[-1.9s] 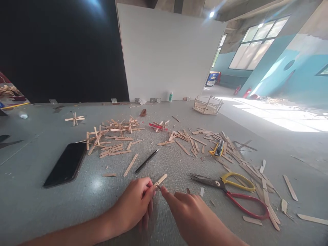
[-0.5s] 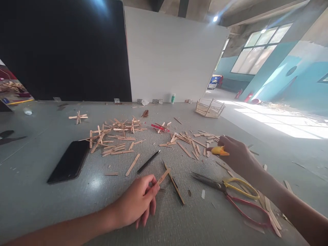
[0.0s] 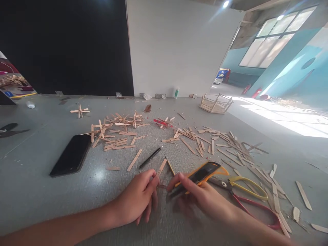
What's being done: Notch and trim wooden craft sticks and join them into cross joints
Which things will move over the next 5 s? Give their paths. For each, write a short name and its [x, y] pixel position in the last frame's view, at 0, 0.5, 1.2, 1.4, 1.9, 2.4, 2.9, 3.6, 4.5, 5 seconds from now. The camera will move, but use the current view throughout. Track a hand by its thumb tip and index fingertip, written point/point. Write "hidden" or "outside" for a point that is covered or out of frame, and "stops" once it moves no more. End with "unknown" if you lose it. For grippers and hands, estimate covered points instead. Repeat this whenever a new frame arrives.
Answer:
notched wooden craft stick: [160, 169] [172, 185] [166, 185] [167, 184] [166, 184] [162, 188] [162, 186] [182, 200] [164, 188] [167, 188]
large yellow utility knife: [199, 178] [210, 209] [206, 206] [207, 206] [207, 204] [204, 197] [204, 199] [181, 216] [189, 181] [177, 223]
left hand: [163, 178]/[158, 190] [169, 192]/[167, 209] [165, 190]/[160, 208] [166, 189]/[160, 208] [167, 190]/[161, 208] [166, 189]/[162, 206] [163, 191]/[162, 208] [165, 208]/[175, 194] [170, 183]/[163, 193] [170, 183]/[164, 192]
right hand: [180, 169]/[172, 188] [177, 198]/[176, 199] [175, 194]/[174, 197] [172, 192]/[171, 195] [170, 188]/[172, 196] [168, 183]/[174, 196] [167, 186]/[170, 195] [180, 226]/[169, 221] [166, 182]/[173, 191] [162, 204]/[165, 213]

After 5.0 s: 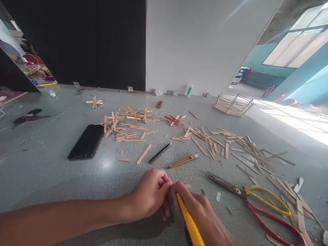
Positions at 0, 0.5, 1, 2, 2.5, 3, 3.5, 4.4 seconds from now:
notched wooden craft stick: [177, 186] [172, 182] [172, 182] [202, 186] [206, 233] [203, 192] [190, 171] [181, 163]
slim gold craft knife: [182, 161] [182, 161] [182, 161] [182, 161] [182, 161] [182, 161] [182, 161] [217, 163]
large yellow utility knife: [188, 222] [201, 190] [205, 200] [197, 210] [208, 212] [226, 181] [235, 165] [235, 176]
scissors with red and yellow handles: [248, 197] [248, 197] [248, 197] [248, 197] [248, 197] [248, 197] [269, 200] [276, 200]
left hand: [180, 181]/[173, 189] [180, 179]/[172, 190] [179, 180]/[172, 191] [186, 182]/[185, 193] unknown
right hand: [171, 201]/[173, 210] [173, 180]/[175, 191] [172, 181]/[179, 195] [197, 180]/[185, 174] [223, 237]/[235, 233] unknown

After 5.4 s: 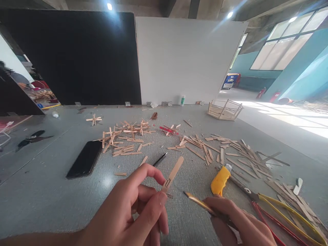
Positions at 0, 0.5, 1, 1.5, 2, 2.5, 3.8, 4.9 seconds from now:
notched wooden craft stick: [172, 176] [186, 236] [183, 242] [182, 232] [181, 232] [180, 233] [176, 194] [170, 176]
slim gold craft knife: [203, 182] [201, 189] [193, 194] [194, 189] [187, 199] [184, 203] [194, 181] [177, 189]
left hand: [172, 185]/[165, 190] [197, 226]/[184, 237] [189, 228]/[184, 236] [194, 221]/[183, 233] [188, 228]/[188, 242] [182, 235]/[181, 243] [182, 204]/[176, 213] [169, 182]/[166, 200]

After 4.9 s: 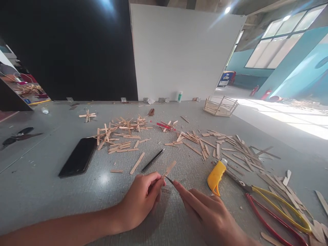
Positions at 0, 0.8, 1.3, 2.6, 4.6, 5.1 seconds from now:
notched wooden craft stick: [168, 172] [166, 176] [165, 177] [167, 176] hidden [183, 185]
slim gold craft knife: [175, 184] hidden hidden [166, 180] [196, 220] [193, 211]
right hand: [189, 202]/[176, 184] [193, 192]/[181, 194] [175, 208]/[170, 204] [179, 186]/[172, 189] [200, 220]/[187, 215] unknown

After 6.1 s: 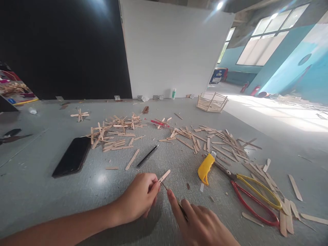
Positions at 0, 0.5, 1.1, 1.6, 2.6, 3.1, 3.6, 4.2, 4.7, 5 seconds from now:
notched wooden craft stick: [162, 178] [160, 182] [163, 180] [163, 182] [161, 180] [163, 176] [166, 178] [166, 168] [170, 174] [175, 186]
slim gold craft knife: [177, 202] [165, 176] [173, 204] [165, 175] hidden hidden hidden [177, 172] [170, 183] [187, 167]
left hand: [163, 182]/[158, 195] [162, 185]/[154, 197] [162, 184]/[156, 198] [161, 184]/[156, 197] [164, 184]/[156, 196] [162, 177]/[157, 193] [168, 180]/[160, 193] [160, 175]/[161, 171] [164, 178]/[160, 188] [168, 185]/[165, 204]
right hand: [187, 212]/[170, 191] [169, 170]/[171, 178] [176, 209]/[167, 196] [172, 173]/[168, 181] [183, 191]/[178, 195] [183, 207]/[173, 204] unknown

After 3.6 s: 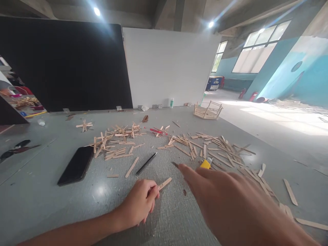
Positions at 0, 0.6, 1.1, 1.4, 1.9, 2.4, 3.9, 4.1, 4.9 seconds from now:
notched wooden craft stick: [163, 184] [161, 173] [163, 178] [170, 190] [165, 186] [160, 186] [162, 189] [162, 190] [162, 183]
slim gold craft knife: hidden [173, 178] [167, 189] [182, 173] [185, 188] [179, 194] [173, 199] [175, 197] [168, 180]
left hand: [164, 186]/[157, 199] [154, 179]/[157, 176] [157, 181]/[155, 192] [162, 188]/[160, 208] [161, 186]/[159, 200] [161, 187]/[159, 192] [155, 187]/[159, 190] [158, 188]/[159, 193] [164, 185]/[162, 190]

